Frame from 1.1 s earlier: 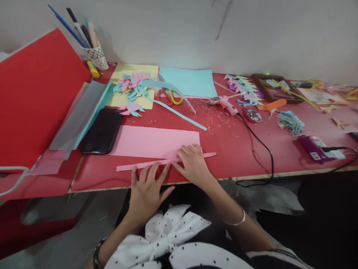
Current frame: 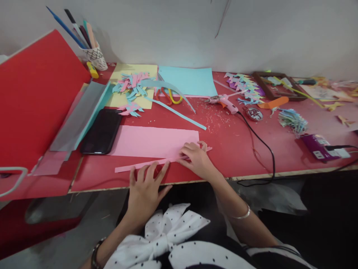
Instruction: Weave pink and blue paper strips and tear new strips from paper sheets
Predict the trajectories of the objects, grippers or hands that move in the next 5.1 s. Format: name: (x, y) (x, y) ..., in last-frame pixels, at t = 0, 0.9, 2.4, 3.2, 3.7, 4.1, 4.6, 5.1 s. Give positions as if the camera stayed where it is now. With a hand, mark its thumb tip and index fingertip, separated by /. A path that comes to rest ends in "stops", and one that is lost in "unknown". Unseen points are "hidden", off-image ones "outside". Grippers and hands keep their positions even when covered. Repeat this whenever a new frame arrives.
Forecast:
narrow pink paper strip: (164, 161) (164, 161) (163, 161) (163, 161) (162, 161) (159, 162) (160, 169) (162, 161)
left hand: (167, 181)/(167, 162) (167, 181)/(166, 163) (174, 181)/(171, 161) (173, 182)/(169, 161) (138, 185)/(137, 165) (119, 187)/(122, 170) (120, 189)/(125, 185) (159, 163)/(154, 168)
right hand: (177, 157)/(181, 159) (183, 156)/(186, 158) (205, 149)/(207, 154) (175, 179)/(172, 159) (176, 178)/(173, 158) (177, 165)/(173, 161) (164, 168)/(162, 163) (164, 164)/(166, 168)

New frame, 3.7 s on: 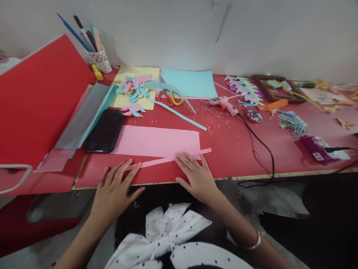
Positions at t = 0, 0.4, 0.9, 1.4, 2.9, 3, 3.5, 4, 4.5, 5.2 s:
narrow pink paper strip: (163, 160) (160, 161) (161, 168) (164, 160) (159, 155) (161, 157) (142, 162) (159, 156) (164, 154) (153, 147)
left hand: (139, 183)/(139, 164) (121, 185)/(124, 168) (123, 186)/(127, 183) (160, 161)/(155, 167) (155, 154)/(151, 154) (171, 155)/(170, 150) (175, 152)/(175, 159) (151, 153)/(151, 159) (108, 152)/(105, 160) (82, 128)/(78, 143)
right hand: (176, 177)/(173, 158) (177, 165)/(174, 160) (165, 167)/(163, 162) (165, 163)/(166, 167) (206, 149)/(210, 154) (200, 151)/(203, 156) (186, 152)/(192, 160) (199, 149)/(204, 159) (222, 151)/(224, 159) (209, 149)/(207, 155)

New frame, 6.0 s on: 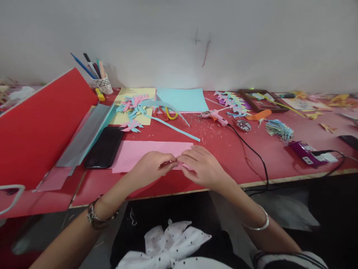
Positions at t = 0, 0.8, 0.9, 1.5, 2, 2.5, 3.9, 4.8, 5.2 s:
narrow pink paper strip: (169, 165) (172, 161) (173, 161) (174, 169) (172, 167) (168, 162) (167, 151) (170, 166) (148, 168)
left hand: (175, 162)/(171, 170) (166, 160)/(166, 165) (168, 160)/(168, 165) (171, 166)/(168, 174) (166, 161)/(159, 169) (166, 161)/(161, 168) (140, 151)/(143, 146) (171, 166)/(167, 176) (150, 166)/(142, 177)
right hand: (185, 163)/(181, 162) (181, 161)/(179, 166) (178, 162)/(176, 166) (183, 168)/(184, 171) (198, 163)/(201, 167) (206, 155)/(200, 152) (198, 159)/(200, 166) (203, 163)/(203, 167) (228, 147)/(228, 153)

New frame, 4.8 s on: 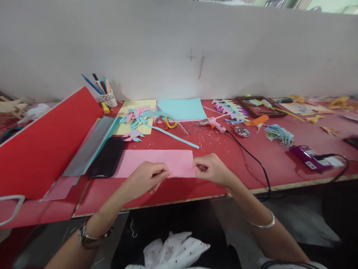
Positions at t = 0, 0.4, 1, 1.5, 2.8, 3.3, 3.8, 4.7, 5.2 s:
narrow pink paper strip: (168, 173) (147, 176) (163, 174) (159, 170) (139, 132) (174, 164) (178, 180) (180, 181) (167, 189)
left hand: (168, 173)/(165, 183) (149, 174)/(141, 184) (166, 172)/(166, 176) (149, 167)/(147, 174) (146, 134)/(142, 124) (177, 161)/(178, 137) (165, 133)/(167, 137) (169, 134)/(173, 143) (175, 143)/(172, 151)
right hand: (199, 170)/(200, 174) (224, 153)/(224, 159) (173, 172)/(177, 175) (191, 165)/(195, 171) (187, 193)/(190, 199) (173, 137)/(175, 139) (162, 147)/(168, 153) (168, 144)/(172, 152) (174, 138)/(179, 147)

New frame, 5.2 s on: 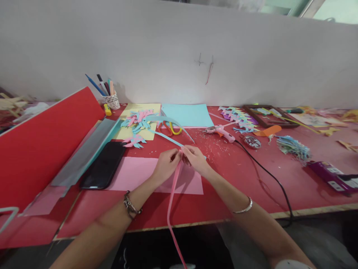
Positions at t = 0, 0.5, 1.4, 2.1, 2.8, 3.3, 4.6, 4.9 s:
narrow pink paper strip: (169, 209) (172, 209) (169, 210) (176, 208) (179, 202) (179, 197) (171, 182) (171, 179)
left hand: (180, 153)/(176, 162) (180, 152)/(174, 162) (175, 146)/(172, 158) (174, 146)/(170, 159) (173, 145)/(169, 158) (178, 148)/(180, 163) (179, 149)/(178, 164) (175, 144)/(176, 162)
right hand: (180, 147)/(185, 158) (179, 149)/(184, 158) (175, 153)/(179, 163) (177, 151)/(180, 161) (176, 151)/(179, 160) (176, 149)/(181, 161) stops

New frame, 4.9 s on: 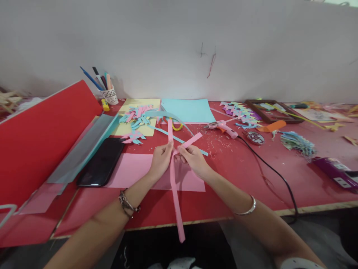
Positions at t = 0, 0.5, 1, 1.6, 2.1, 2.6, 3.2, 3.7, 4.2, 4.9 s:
narrow pink paper strip: (172, 176) (173, 171) (176, 163) (177, 159) (179, 155) (177, 152) (177, 150) (175, 151) (178, 149) (175, 150)
left hand: (176, 139)/(176, 159) (180, 143)/(179, 161) (182, 144)/(181, 161) (182, 146)/(181, 162) (182, 145)/(182, 161) (179, 142)/(179, 158) (178, 143)/(179, 158) (177, 142)/(177, 158) stops
right hand: (176, 145)/(182, 159) (178, 145)/(182, 157) (179, 143)/(185, 155) (181, 144)/(185, 155) (183, 142)/(187, 154) (182, 145)/(187, 156) stops

